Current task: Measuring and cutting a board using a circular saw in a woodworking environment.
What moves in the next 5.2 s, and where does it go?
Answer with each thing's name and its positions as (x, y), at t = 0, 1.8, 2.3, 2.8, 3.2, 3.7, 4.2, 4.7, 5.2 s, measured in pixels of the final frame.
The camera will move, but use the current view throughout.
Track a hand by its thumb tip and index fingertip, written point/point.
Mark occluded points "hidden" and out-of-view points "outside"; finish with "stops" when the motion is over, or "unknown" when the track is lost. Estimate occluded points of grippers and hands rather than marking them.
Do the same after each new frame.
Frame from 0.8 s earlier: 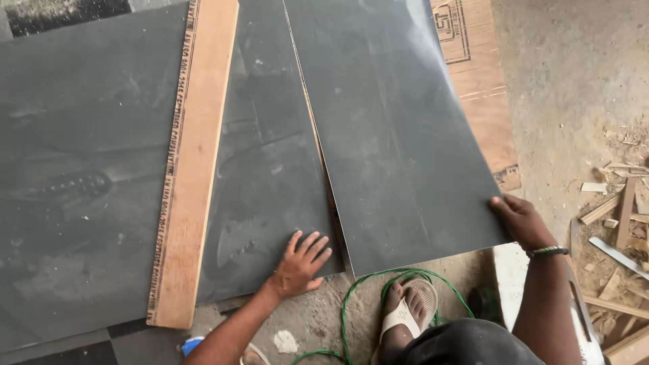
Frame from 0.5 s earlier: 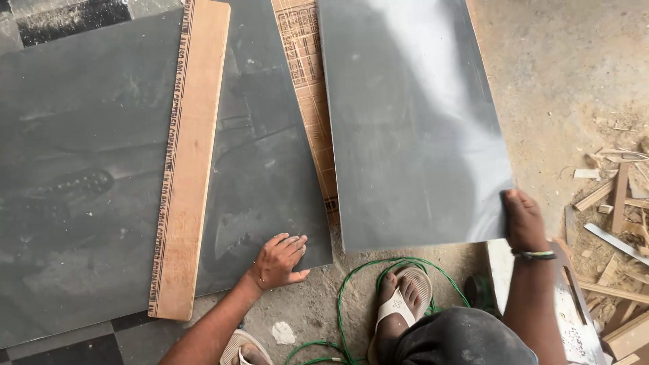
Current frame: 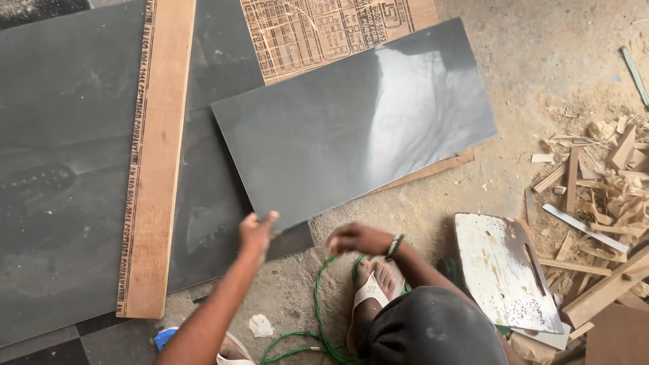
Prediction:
small glossy gray laminate panel: (355, 124) hidden hidden (306, 81) (275, 108) (275, 108) (275, 108) (275, 108) (269, 103)
blue tape measure: (165, 338) (165, 338) (165, 338) (163, 340) (164, 305) (313, 197) (307, 217) (386, 142) (418, 133)
left hand: (276, 216)/(270, 217) (196, 276)/(222, 273) (200, 283)/(215, 273) (163, 326)/(131, 362) (158, 298)/(157, 299) (290, 200)/(306, 197) (289, 211)/(284, 215) (169, 180)/(159, 180) (195, 187)/(156, 190)

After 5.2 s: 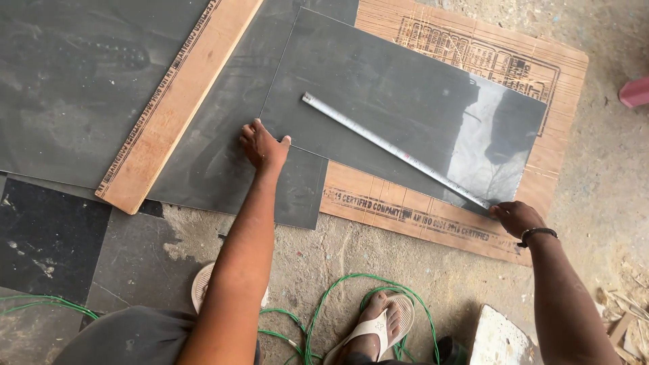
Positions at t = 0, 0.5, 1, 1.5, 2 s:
blue tape measure: (496, 211) (475, 194) (475, 196) (503, 218) (514, 227)
left hand: (288, 140)/(256, 123) (275, 141)/(256, 127) (265, 131)/(260, 129) (234, 142)/(230, 140) (229, 141)/(228, 139)
right hand: (492, 208)/(495, 212) (472, 190)/(475, 192) (471, 194)/(472, 195) (495, 216)/(501, 218) (508, 226)/(517, 226)

